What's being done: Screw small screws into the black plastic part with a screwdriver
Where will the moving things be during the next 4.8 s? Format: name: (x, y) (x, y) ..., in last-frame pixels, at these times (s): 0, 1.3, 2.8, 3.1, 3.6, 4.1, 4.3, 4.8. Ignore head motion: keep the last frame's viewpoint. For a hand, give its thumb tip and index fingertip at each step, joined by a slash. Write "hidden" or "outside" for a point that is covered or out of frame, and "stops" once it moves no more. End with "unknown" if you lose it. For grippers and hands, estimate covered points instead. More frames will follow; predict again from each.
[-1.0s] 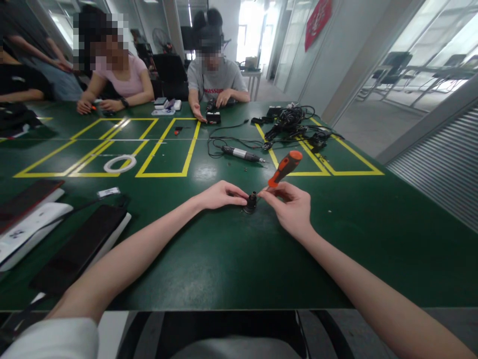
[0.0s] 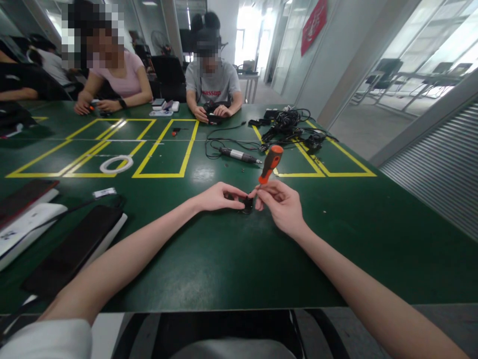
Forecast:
orange and black screwdriver: (267, 170) (279, 171) (258, 176) (256, 183) (251, 177) (249, 174) (247, 173) (248, 179)
small black plastic part: (249, 203) (245, 203) hidden (260, 210) (254, 207) stops
left hand: (245, 209)/(250, 199) (238, 198)/(247, 196) (256, 194)/(292, 168) (270, 184)/(291, 167) (259, 176)/(281, 161) (260, 178)/(265, 165) (255, 169)/(273, 164) (257, 175)/(278, 163)
right hand: (255, 190)/(256, 189) (258, 189)/(263, 189) (255, 199)/(249, 204) (247, 213)/(241, 202) (241, 211)/(240, 195) (242, 216)/(240, 202) (245, 215)/(241, 204) (245, 215)/(244, 204)

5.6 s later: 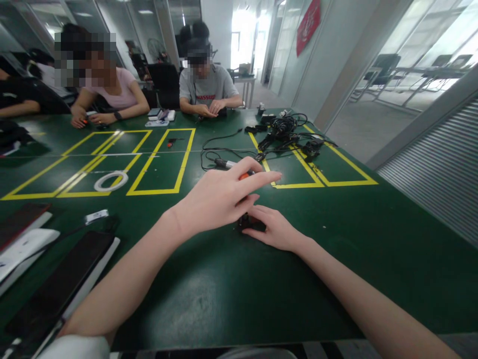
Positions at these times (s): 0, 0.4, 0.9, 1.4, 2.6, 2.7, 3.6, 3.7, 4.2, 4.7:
orange and black screwdriver: (244, 182) (242, 200) (241, 202) (243, 200) (241, 195) (243, 194) (243, 195) (244, 195) (247, 203) (234, 189)
left hand: (248, 194)/(275, 176) (248, 198)/(280, 176) (247, 200)/(284, 172) (248, 198)/(281, 172) (260, 177)/(261, 181) (256, 168)/(260, 185) (258, 181)/(262, 175) (256, 173)/(259, 185) (260, 190)/(257, 189) (266, 186)/(237, 195)

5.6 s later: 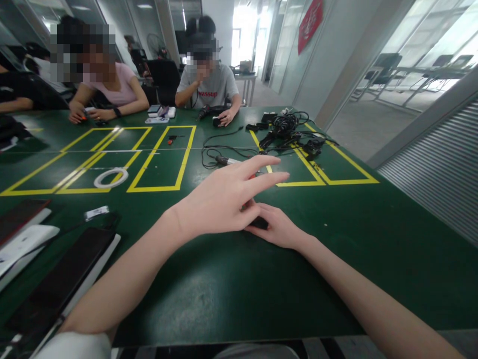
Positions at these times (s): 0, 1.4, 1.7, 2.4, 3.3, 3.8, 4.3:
orange and black screwdriver: (251, 179) (250, 175) (251, 176) (247, 202) stops

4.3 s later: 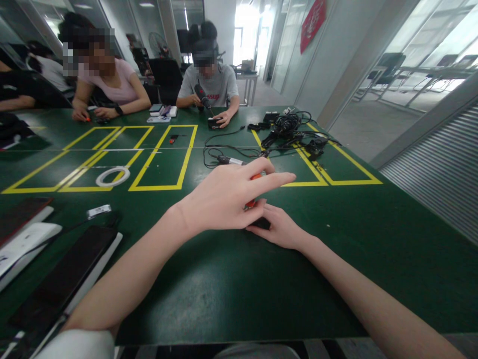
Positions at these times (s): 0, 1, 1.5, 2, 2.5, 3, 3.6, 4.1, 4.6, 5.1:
orange and black screwdriver: (251, 203) (250, 203) (252, 204) (252, 204) (253, 203) (252, 204) (258, 179) (261, 180) (255, 205) (254, 202)

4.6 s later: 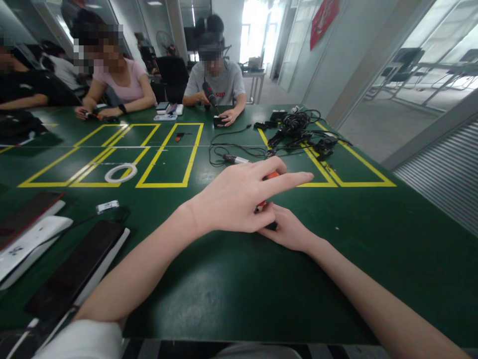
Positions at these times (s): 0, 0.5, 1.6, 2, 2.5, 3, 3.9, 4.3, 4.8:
orange and black screwdriver: (262, 204) (261, 202) (264, 193) (262, 188) (260, 185) (260, 188) stops
small black plastic part: (270, 225) (267, 223) (262, 220) stops
left hand: (269, 200)/(307, 178) (266, 196)/(308, 175) (276, 177)/(287, 195) (278, 168)/(276, 170) (276, 159)/(267, 177) (275, 169)/(265, 175) (275, 177)/(279, 174) (275, 178)/(276, 172) (276, 176)/(278, 169)

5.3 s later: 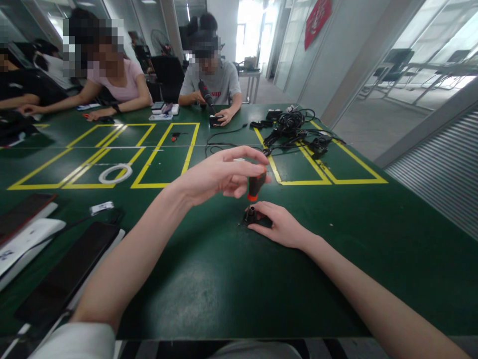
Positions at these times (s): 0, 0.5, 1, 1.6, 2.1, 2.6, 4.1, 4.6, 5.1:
orange and black screwdriver: (255, 187) (254, 186) (251, 185) (254, 193) (257, 200) (259, 194) (267, 195) (268, 191) (255, 184)
left hand: (267, 172)/(267, 168) (265, 166)/(269, 168) (273, 178)/(255, 177) (278, 176)/(299, 159) (259, 191)/(311, 163) (287, 207)/(299, 166) (288, 206)/(289, 176) (270, 193)/(287, 180) (277, 189)/(254, 172)

